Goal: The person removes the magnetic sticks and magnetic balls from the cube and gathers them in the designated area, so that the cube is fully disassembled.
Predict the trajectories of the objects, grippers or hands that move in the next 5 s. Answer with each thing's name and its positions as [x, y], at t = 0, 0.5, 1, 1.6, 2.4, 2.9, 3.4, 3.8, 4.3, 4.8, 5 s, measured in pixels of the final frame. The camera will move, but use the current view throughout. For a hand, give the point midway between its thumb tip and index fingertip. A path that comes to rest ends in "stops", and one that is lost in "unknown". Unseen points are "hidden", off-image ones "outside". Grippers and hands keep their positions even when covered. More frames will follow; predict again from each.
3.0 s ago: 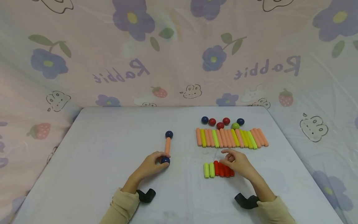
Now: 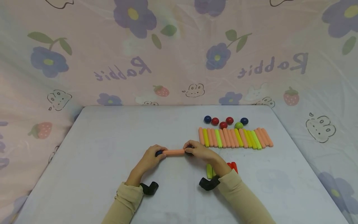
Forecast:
dark blue magnetic ball: [189, 151] [190, 150] [198, 128] [200, 119] [200, 120] [200, 120] [201, 121] [199, 124] stops
right hand: [186, 150] [188, 145] [196, 129] [200, 119] [200, 119] [200, 119] [199, 121] [188, 142] [176, 158] [171, 157] [171, 157]

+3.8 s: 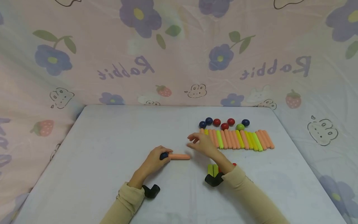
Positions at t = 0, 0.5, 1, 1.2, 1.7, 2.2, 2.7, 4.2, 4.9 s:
peach magnetic stick: [180, 157] [179, 158] [177, 157] [177, 157] [177, 157] [181, 151] [193, 144] [195, 138] [197, 138]
dark blue magnetic ball: [164, 156] [166, 156] [166, 156] [166, 155] [167, 156] [166, 156] [166, 156] [167, 156] [177, 146]
left hand: [173, 156] [171, 158] [170, 158] [170, 157] [170, 157] [170, 157] [170, 157] [172, 157] [182, 146]
right hand: [189, 142] [177, 158] [172, 157] [172, 157] [172, 157] [178, 150] [190, 137] [196, 132] [200, 133]

